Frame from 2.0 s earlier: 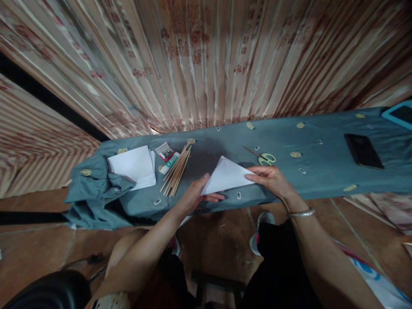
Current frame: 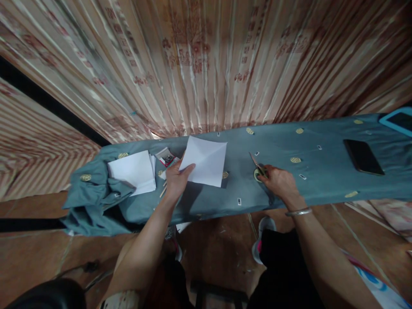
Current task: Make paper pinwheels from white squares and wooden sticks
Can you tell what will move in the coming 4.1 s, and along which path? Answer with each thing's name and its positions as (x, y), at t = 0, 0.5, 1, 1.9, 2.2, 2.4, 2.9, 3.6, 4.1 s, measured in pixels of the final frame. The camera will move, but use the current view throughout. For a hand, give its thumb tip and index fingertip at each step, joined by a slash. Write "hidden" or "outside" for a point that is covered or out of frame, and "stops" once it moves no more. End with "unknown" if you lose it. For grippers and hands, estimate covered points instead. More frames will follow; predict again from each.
creased white paper square: (205, 160) (191, 151) (184, 147) (196, 151) (199, 152) stops
green-handled scissors: (259, 169) (233, 179) (222, 187) (218, 191) stops
left hand: (195, 164)/(193, 160) (183, 156)/(180, 154) (176, 155)/(174, 153) (187, 159)/(185, 157) stops
right hand: (260, 175)/(263, 170) (239, 185)/(235, 178) (228, 195)/(225, 190) (225, 198)/(217, 197) (224, 198)/(218, 196) (224, 198)/(218, 196) (223, 198)/(216, 193) (221, 201)/(216, 194) (220, 200)/(216, 194)

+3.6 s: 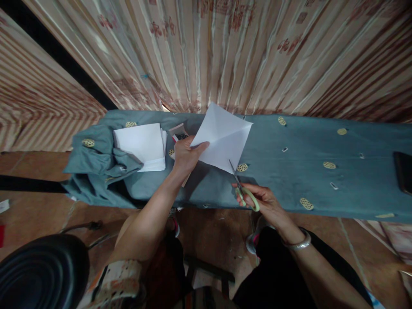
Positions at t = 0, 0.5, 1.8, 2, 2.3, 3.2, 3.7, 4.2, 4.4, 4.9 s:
creased white paper square: (221, 137) (221, 137) (227, 144) (230, 147) stops
left hand: (208, 143)/(205, 141) (208, 143)/(205, 140) (215, 150)/(214, 147) (216, 153)/(215, 151) stops
right hand: (241, 197)/(233, 187) (240, 196)/(233, 187) (241, 194)/(235, 186) (242, 194)/(237, 189) (241, 193)/(237, 188) (241, 192)/(237, 191) (241, 192)/(237, 191) (241, 191)/(240, 195) (240, 191)/(237, 192) (242, 193)/(234, 187)

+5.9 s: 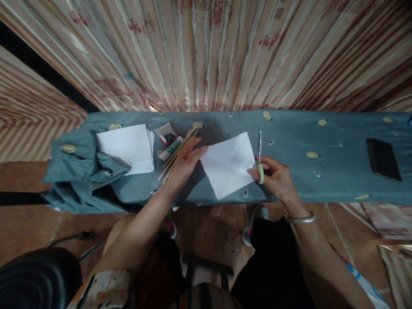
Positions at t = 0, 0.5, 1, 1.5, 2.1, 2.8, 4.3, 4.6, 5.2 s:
creased white paper square: (229, 165) (227, 152) (209, 136) (211, 134) (214, 135) (214, 135) (216, 137) (218, 138) (220, 142)
green-handled scissors: (260, 161) (249, 162) (240, 175) (230, 188) (229, 186) (229, 186) (229, 182) stops
left hand: (207, 146)/(204, 140) (235, 168)/(231, 160) (214, 149)/(209, 144) (215, 146)/(210, 141) (218, 148)/(212, 142) (217, 148)/(211, 141) (214, 150)/(211, 145) (216, 153)/(211, 146) (219, 156)/(213, 147)
right hand: (247, 172)/(251, 161) (235, 170)/(242, 161) (231, 180)/(229, 173) (222, 195)/(218, 191) (222, 194)/(219, 191) (222, 193)/(218, 190) (223, 192)/(220, 185) (222, 193)/(220, 186) (223, 189)/(221, 185)

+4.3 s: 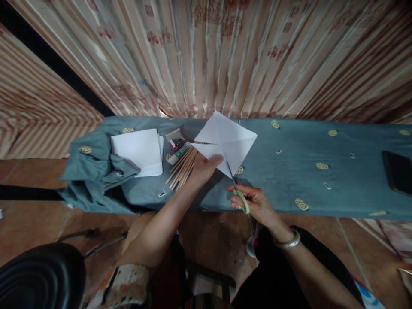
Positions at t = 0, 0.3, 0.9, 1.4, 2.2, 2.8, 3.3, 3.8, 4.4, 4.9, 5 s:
creased white paper square: (225, 143) (226, 145) (229, 148) (230, 149) (234, 152) (234, 153) (225, 145) (238, 162) (247, 177) (247, 157) (248, 157)
green-handled scissors: (236, 189) (237, 189) (239, 188) (240, 187) (240, 186) (240, 185) (239, 185) (287, 164) stops
left hand: (223, 156)/(219, 151) (225, 159)/(220, 153) (227, 163)/(221, 153) (229, 165)/(224, 159) (232, 168)/(227, 164) (231, 169)/(227, 163) (224, 160)/(218, 154) (223, 173)/(223, 163) (234, 176)/(231, 178) (238, 171)/(237, 169) (239, 170)/(239, 169)
right hand: (230, 199)/(227, 192) (229, 200)/(227, 192) (230, 196)/(228, 192) (230, 197)/(229, 192) (231, 195)/(230, 189) (231, 194)/(236, 194) (235, 197)/(231, 192) (285, 166)/(270, 162) (265, 169)/(270, 167) (267, 162)/(276, 165) (267, 162)/(275, 166)

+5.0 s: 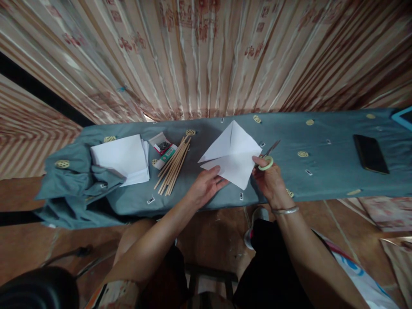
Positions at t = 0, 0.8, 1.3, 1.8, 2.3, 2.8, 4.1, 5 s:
creased white paper square: (232, 154) (198, 137) (205, 142) (206, 142) (204, 142) (209, 146) (216, 150) (215, 150)
green-handled scissors: (267, 157) (231, 189) (230, 188) (229, 187) (228, 186) (229, 186) (230, 184) (229, 182)
left hand: (223, 169)/(224, 167) (203, 151)/(194, 140) (211, 157)/(201, 144) (211, 158)/(202, 145) (210, 157)/(202, 145) (213, 160)/(205, 147) (219, 165)/(213, 158) (220, 167)/(215, 161)
right hand: (250, 158)/(259, 160) (227, 194)/(221, 194) (224, 195)/(221, 194) (224, 194)/(221, 195) (223, 193)/(220, 193) (222, 193)/(219, 192) (221, 193)/(222, 192) (219, 192)/(227, 194)

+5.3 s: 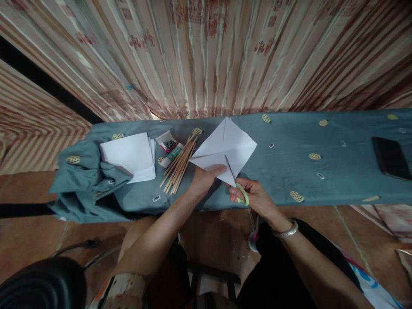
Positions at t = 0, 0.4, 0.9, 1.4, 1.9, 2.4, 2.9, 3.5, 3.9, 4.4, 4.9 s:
creased white paper square: (225, 151) (223, 151) (209, 143) (235, 171) (242, 163) (216, 150) (209, 142) (215, 146) (215, 145) (214, 144) (212, 144)
green-handled scissors: (236, 183) (236, 183) (261, 180) (274, 159) (279, 164) (255, 178) (230, 204) (228, 196) stops
left hand: (228, 168)/(222, 163) (228, 167)/(222, 161) (211, 155)/(206, 144) (229, 183)/(228, 174) (231, 174)/(231, 172) (221, 164)/(214, 156) (216, 155)/(205, 142) (220, 157)/(208, 145) (221, 158)/(211, 148) (219, 156)/(207, 144) (215, 158)/(209, 149)
right hand: (226, 193)/(235, 195) (226, 193)/(236, 195) (257, 187)/(250, 184) (257, 169)/(260, 160) (259, 167)/(264, 164) (245, 179)/(242, 175) (221, 208)/(217, 205) (220, 200)/(216, 202) (221, 201)/(217, 203) (218, 202)/(217, 201) (216, 204)/(218, 200)

